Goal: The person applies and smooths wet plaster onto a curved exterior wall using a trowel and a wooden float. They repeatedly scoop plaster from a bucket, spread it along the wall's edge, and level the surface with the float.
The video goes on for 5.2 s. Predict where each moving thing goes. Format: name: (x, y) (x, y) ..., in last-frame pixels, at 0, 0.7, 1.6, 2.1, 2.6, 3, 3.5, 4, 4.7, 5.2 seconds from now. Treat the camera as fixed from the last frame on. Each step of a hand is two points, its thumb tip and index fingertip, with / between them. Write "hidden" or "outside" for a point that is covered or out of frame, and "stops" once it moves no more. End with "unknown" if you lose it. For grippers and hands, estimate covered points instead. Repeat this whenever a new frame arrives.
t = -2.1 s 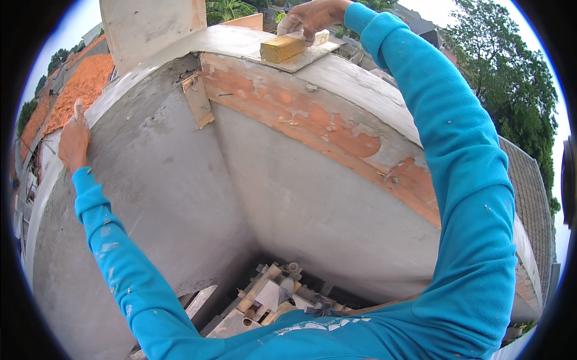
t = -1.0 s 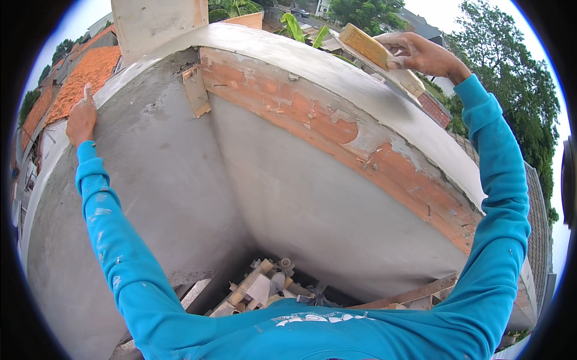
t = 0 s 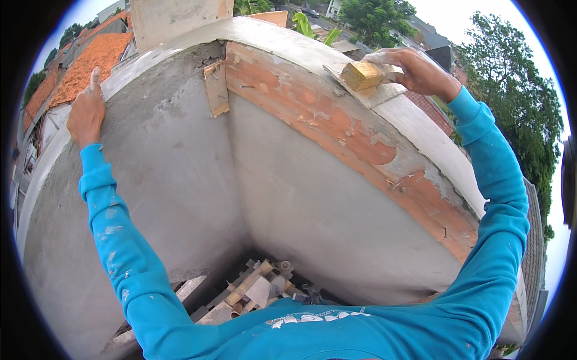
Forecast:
wooden plastering float: (368, 81) (362, 87) (488, 198) (345, 63) (388, 98) (503, 233) (363, 73) (383, 15) (306, 45) (474, 174)
left hand: (99, 72)/(92, 97) (98, 75)/(90, 103) (102, 74)/(94, 90) (102, 84)/(90, 88) (95, 84)/(81, 97) (105, 74)/(90, 89) (101, 81)/(88, 87) (103, 78)/(91, 88) stops
right hand: (387, 79)/(371, 55) (382, 80)/(359, 65) (492, 181)/(495, 167) (330, 44)/(329, 42) (374, 72)/(374, 67) (507, 214)/(510, 206) (355, 48)/(350, 52) outside (320, 37)/(293, 32) (490, 181)/(480, 150)

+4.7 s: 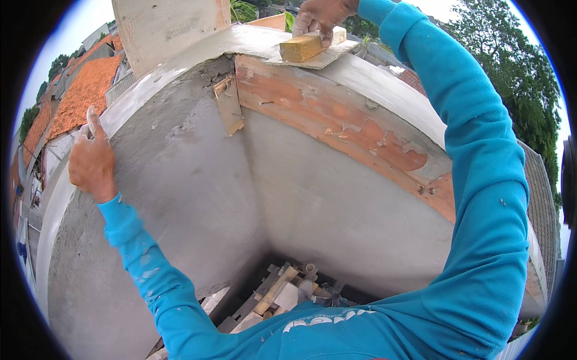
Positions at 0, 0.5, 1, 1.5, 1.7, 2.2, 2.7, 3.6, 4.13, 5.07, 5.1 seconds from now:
wooden plastering float: (311, 49) (490, 162) (295, 31) (352, 72) (437, 124) (522, 229) (556, 185) (380, 267) (201, 97) (195, 34) (194, 34)
left hand: (96, 110)/(85, 130) (92, 113)/(82, 132) (93, 112)/(83, 133) (82, 124)/(75, 146) (86, 115)/(80, 134) (85, 170)/(76, 160) (357, 241)/(349, 221) (343, 288)/(350, 268) (181, 110)/(186, 99) (208, 22)/(187, 24) (206, 23)/(185, 26)
right hand: (326, 40)/(294, 37) (504, 167)/(493, 138) (304, 23)/(282, 22) (374, 64)/(336, 53) (453, 119)/(424, 102) (529, 236)/(521, 218) (544, 218)/(550, 192) (411, 269)/(385, 243) (462, 261)/(464, 256) (468, 247)/(475, 254) (468, 248)/(475, 254)

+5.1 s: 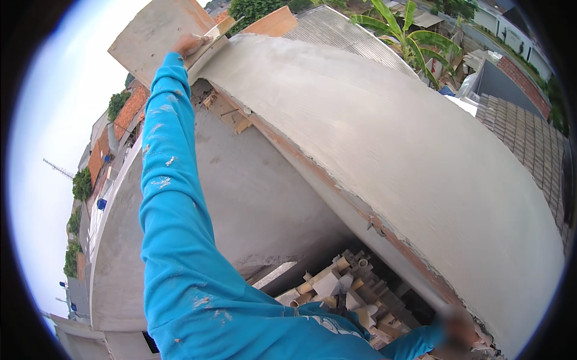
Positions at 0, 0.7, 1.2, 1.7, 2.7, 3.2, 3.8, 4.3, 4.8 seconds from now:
wooden plastering float: (209, 47) (215, 44) (219, 44) (232, 44) (332, 53) hidden (236, 50) (389, 90) (253, 48)
left hand: (213, 38)/(202, 42) (211, 40)/(208, 41) (221, 38)/(217, 39) (232, 38)/(228, 37) (336, 43)/(313, 48) unknown
right hand: (488, 323)/(493, 335) (487, 319)/(492, 332) (486, 320)/(490, 332) (482, 313)/(486, 324) (483, 322)/(489, 330) (478, 308)/(484, 315) (481, 315)/(489, 321) (482, 322)/(490, 329) (483, 326)/(490, 330)

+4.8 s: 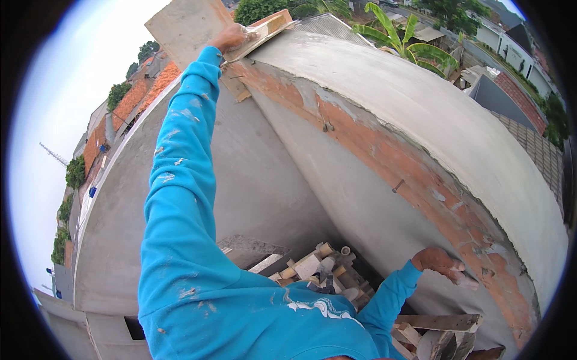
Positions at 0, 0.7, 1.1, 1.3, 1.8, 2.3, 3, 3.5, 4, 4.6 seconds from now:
wooden plastering float: (259, 37) (414, 81) (297, 38) (281, 32) (268, 38) (475, 130) (250, 32) (257, 33) (331, 50) (337, 48)
left hand: (259, 35)/(249, 38) (409, 75)/(389, 53) (297, 38)/(283, 33) (280, 34)/(267, 29) (268, 36)/(259, 36) (478, 129)/(461, 99) (250, 29)/(231, 34) (262, 34)/(242, 38) (342, 51)/(309, 44) (341, 50)/(311, 41)
right hand: (464, 267)/(475, 280) (467, 263)/(477, 277) (465, 267)/(474, 282) (466, 268)/(477, 284) (463, 264)/(474, 279) (462, 259)/(473, 274) (461, 258)/(466, 271) (466, 271)/(476, 287) (464, 261)/(475, 278) (460, 257)/(469, 268)

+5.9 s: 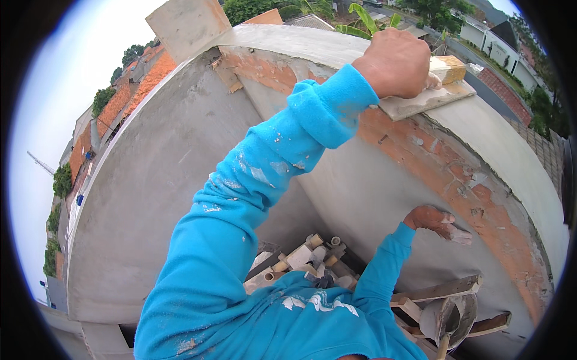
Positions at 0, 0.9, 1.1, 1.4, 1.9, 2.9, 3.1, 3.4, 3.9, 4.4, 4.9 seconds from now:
wooden plastering float: (431, 86) (237, 27) (243, 25) (261, 28) (329, 43) (374, 52) (467, 104) hidden (396, 223) (465, 233) outside
left hand: (434, 87)/(402, 71) (237, 26)/(223, 29) (245, 25)/(229, 26) (265, 28)/(247, 29) (325, 37)/(302, 33) (384, 50)/(350, 38) (461, 98)/(448, 78) (556, 246)/(545, 212) (365, 224)/(391, 206) (333, 150)/(347, 147) (343, 103)/(314, 84)
right hand: (455, 220)/(467, 236) (461, 235)/(470, 248) (462, 235)/(472, 248) (462, 236)/(473, 251) (464, 230)/(475, 246) (452, 220)/(463, 236) (455, 217)/(467, 235) (454, 229)/(471, 237) (422, 232)/(398, 183) (420, 215)/(446, 180) outside

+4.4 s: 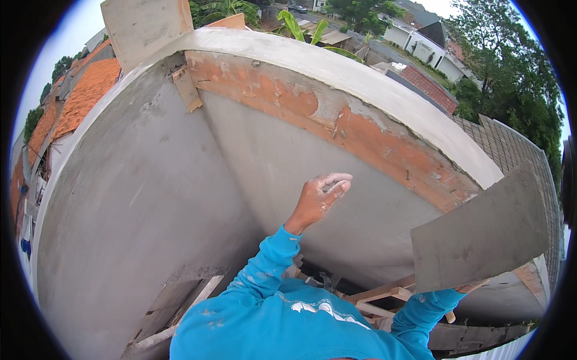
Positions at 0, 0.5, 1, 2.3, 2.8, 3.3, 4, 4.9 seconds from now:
wooden plastering float: (480, 232) (359, 8) (271, 47) (458, 139) (354, 91) (510, 203) (470, 164) (517, 216)
left hand: (349, 184)/(350, 177) (353, 136)/(321, 115) (350, 138)/(323, 118) unknown
right hand: (457, 230)/(452, 200) (392, 23)/outside (276, 44)/(255, 37) (460, 127)/(467, 117) (352, 81)/(354, 73) (512, 195)/(518, 185) (469, 149)/(474, 139) (520, 205)/(525, 200)

